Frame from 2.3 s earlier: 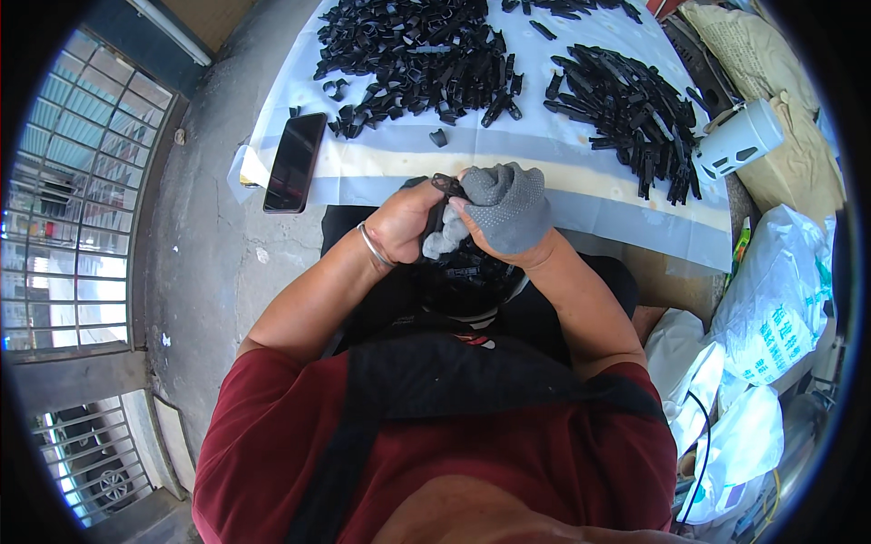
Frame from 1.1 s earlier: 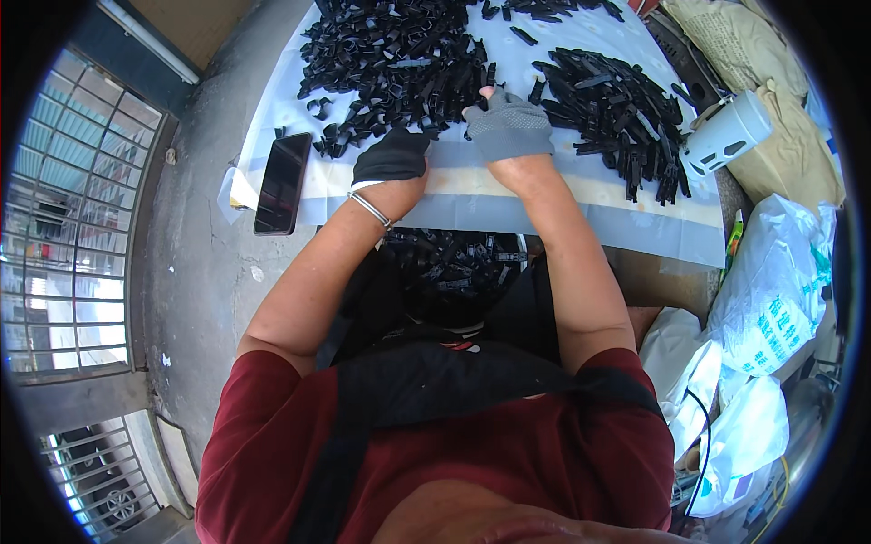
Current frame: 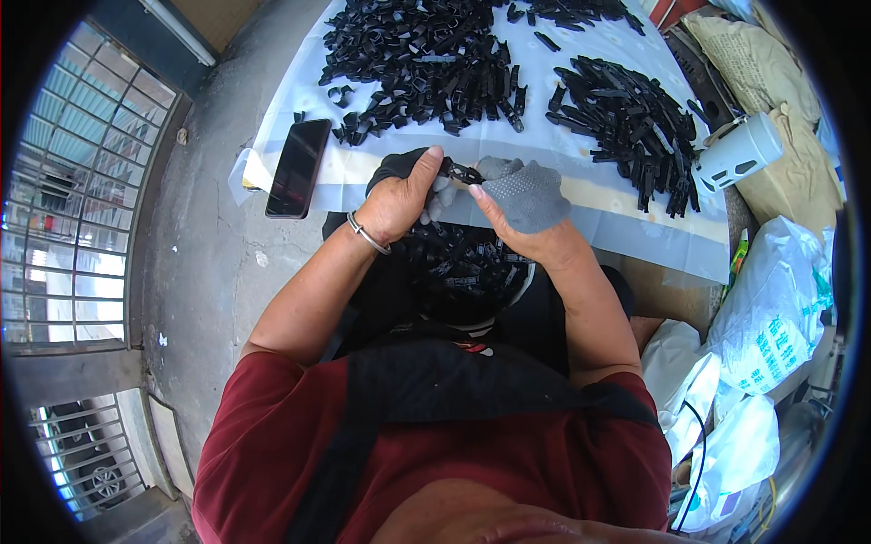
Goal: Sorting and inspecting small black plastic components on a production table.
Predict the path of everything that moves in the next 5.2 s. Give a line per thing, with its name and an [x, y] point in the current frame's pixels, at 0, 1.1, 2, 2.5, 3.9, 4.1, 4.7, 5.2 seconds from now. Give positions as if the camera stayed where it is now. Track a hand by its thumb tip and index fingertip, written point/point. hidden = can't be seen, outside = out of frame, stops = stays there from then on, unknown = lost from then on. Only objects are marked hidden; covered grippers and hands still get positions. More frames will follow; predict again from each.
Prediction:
long black plastic clip piece: hidden [527, 115] [527, 115] [527, 115] [527, 115] [510, 126] [462, 158] [443, 168]
left hand: [437, 147]/[446, 183] [450, 141]/[448, 135] [423, 152]/[430, 144] [457, 181]/[463, 182] [446, 123]/[438, 118] [436, 129]/[438, 123] [429, 155]/[428, 155] [410, 174]/[405, 160]
right hand: [472, 191]/[478, 172] [516, 142]/[504, 131] [482, 127]/[487, 117] [458, 208]/[465, 182] [570, 119]/[566, 94] [538, 134]/[528, 121] [467, 175]/[478, 149] [447, 180]/[462, 172]

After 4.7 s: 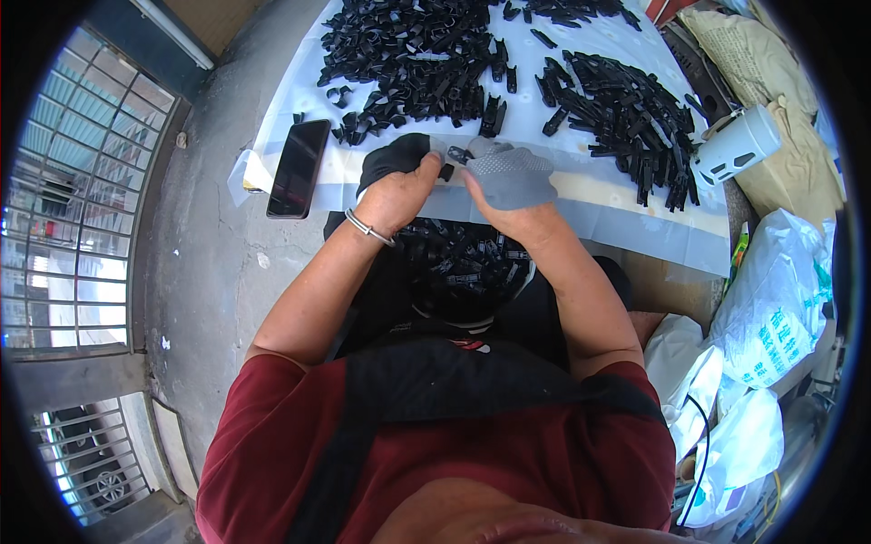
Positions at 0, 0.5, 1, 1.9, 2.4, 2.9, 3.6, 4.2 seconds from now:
long black plastic clip piece: [459, 155] [440, 166] [438, 165] [430, 164] [446, 185] hidden hidden hidden
long black plastic clip piece: [498, 117] [498, 117] [498, 117] [498, 117] [498, 117] [498, 117] [496, 116] [445, 200]
left hand: [427, 153]/[425, 154] [408, 173]/[402, 159] [413, 175]/[410, 175] [404, 163]/[414, 182] [433, 163]/[430, 186] [412, 92]/[406, 80] [413, 116]/[413, 107] [449, 196]/[463, 154]
right hand: [465, 172]/[475, 146] [445, 178]/[460, 169] [449, 173]/[464, 160] [432, 192]/[442, 162] [446, 205]/[455, 185] [543, 116]/[542, 91] [504, 130]/[503, 112] [453, 213]/[442, 179]

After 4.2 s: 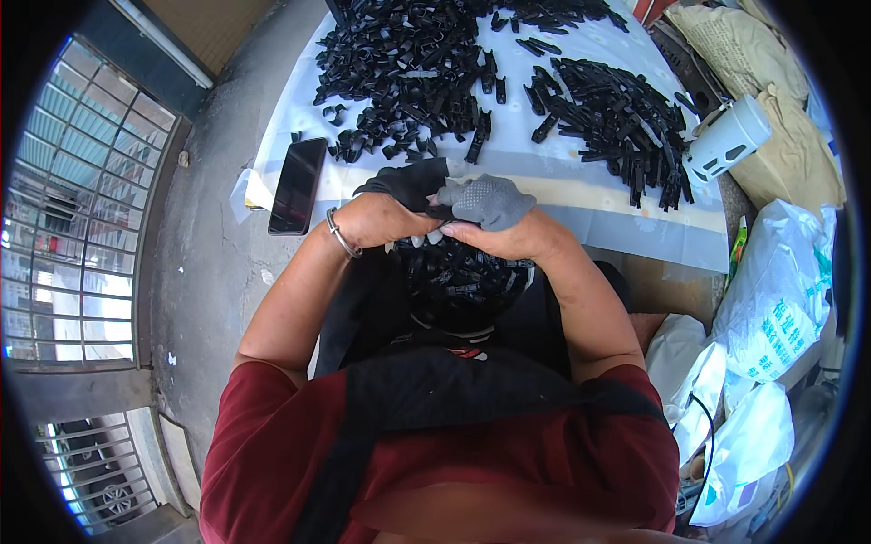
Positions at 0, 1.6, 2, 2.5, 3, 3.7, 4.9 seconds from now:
long black plastic clip piece: [529, 48] [529, 43] [508, 40] [447, 184] [452, 198] [451, 212] [464, 196]
left hand: [445, 208]/[457, 167] [417, 172]/[414, 162] [400, 177]/[399, 163] [423, 197]/[432, 193] [422, 204]/[432, 195] [438, 215]/[444, 210] [443, 185]/[431, 194]
right hand: [449, 225]/[437, 192] [538, 51]/[544, 50] [516, 52]/[520, 43] [449, 196]/[450, 176] [456, 212]/[460, 198] [442, 239]/[448, 210] [479, 207]/[492, 193]

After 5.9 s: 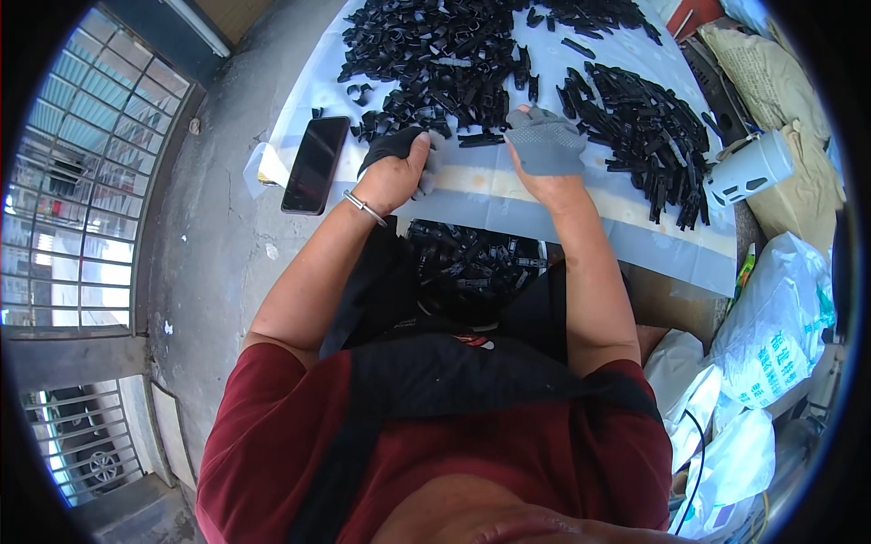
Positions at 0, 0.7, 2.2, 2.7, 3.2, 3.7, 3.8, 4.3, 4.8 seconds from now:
long black plastic clip piece: [480, 140] [480, 140] [480, 140] [480, 140] [503, 143] [468, 187] [474, 183] [476, 188] hidden
left hand: [426, 142]/[427, 143] [460, 176]/[462, 169] [465, 181]/[460, 202] [425, 137]/[421, 125] [425, 142]/[425, 129] [466, 177]/[465, 188] [465, 175]/[468, 191] [456, 164]/[459, 190] [457, 145]/[440, 141]
right hand: [518, 135]/[515, 120] [469, 202]/[479, 176] [470, 217]/[480, 207] [511, 138]/[522, 120] [506, 160]/[513, 154] [469, 199]/[481, 185] [468, 197]/[480, 180] [488, 206]/[496, 194] [592, 120]/[606, 109]

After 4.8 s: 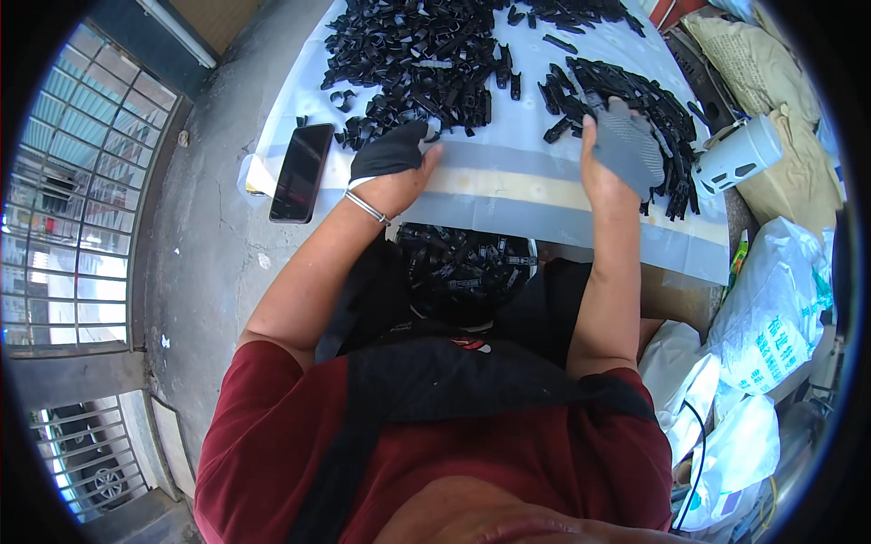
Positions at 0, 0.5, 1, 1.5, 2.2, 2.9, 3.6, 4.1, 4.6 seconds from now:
long black plastic clip piece: hidden hidden hidden [469, 177] [451, 192] [457, 197] hidden hidden hidden
long black plastic clip piece: hidden hidden [492, 109] [492, 109] [492, 109] [492, 109] [494, 132] [494, 148] [462, 168]
left hand: [441, 147]/[425, 144] [431, 153]/[426, 146] [424, 172]/[418, 157] [450, 198]/[441, 163] [438, 188]/[440, 196] [447, 177]/[446, 200] [457, 142]/[453, 129] [428, 158]/[427, 148] [451, 184]/[450, 181]
right hand: [575, 115]/[589, 104] [485, 135]/[491, 134] [505, 141]/[516, 137] [488, 187]/[488, 165] [447, 210]/[456, 188] [459, 221]/[468, 196] [490, 123]/[497, 120] [500, 147]/[495, 137] [462, 184]/[467, 161]

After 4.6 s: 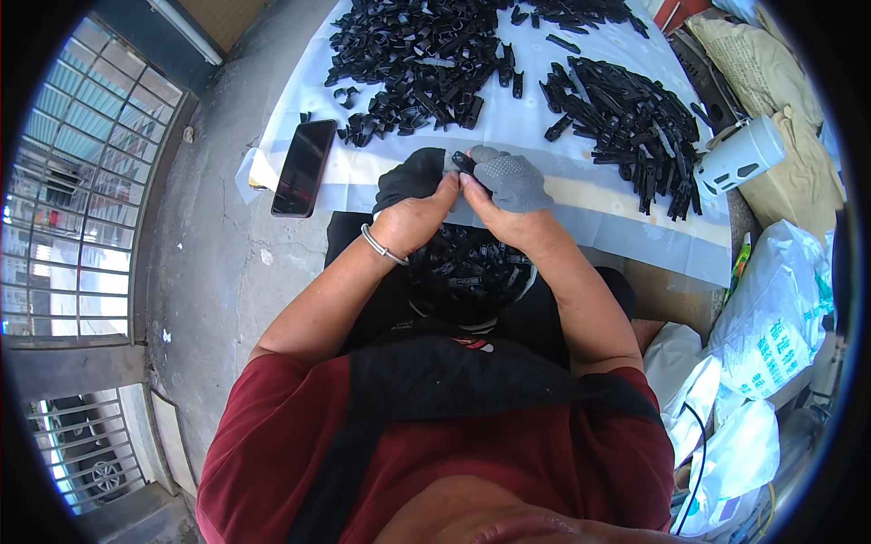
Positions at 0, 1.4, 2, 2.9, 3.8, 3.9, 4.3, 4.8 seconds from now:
long black plastic clip piece: [464, 163] [454, 182] [457, 186] hidden hidden hidden hidden hidden
left hand: [454, 181]/[452, 178] [430, 159]/[440, 187] [449, 166]/[445, 187] [421, 134]/[426, 112] [440, 182]/[440, 183] [444, 184]/[442, 181] [421, 169]/[435, 193] [431, 174]/[428, 201]
right hand: [464, 180]/[470, 157] [467, 201]/[477, 183] [459, 203]/[469, 189] [491, 136]/[490, 131] [452, 204]/[451, 177] [452, 206]/[450, 179] [449, 199]/[455, 177] [455, 207]/[466, 188]

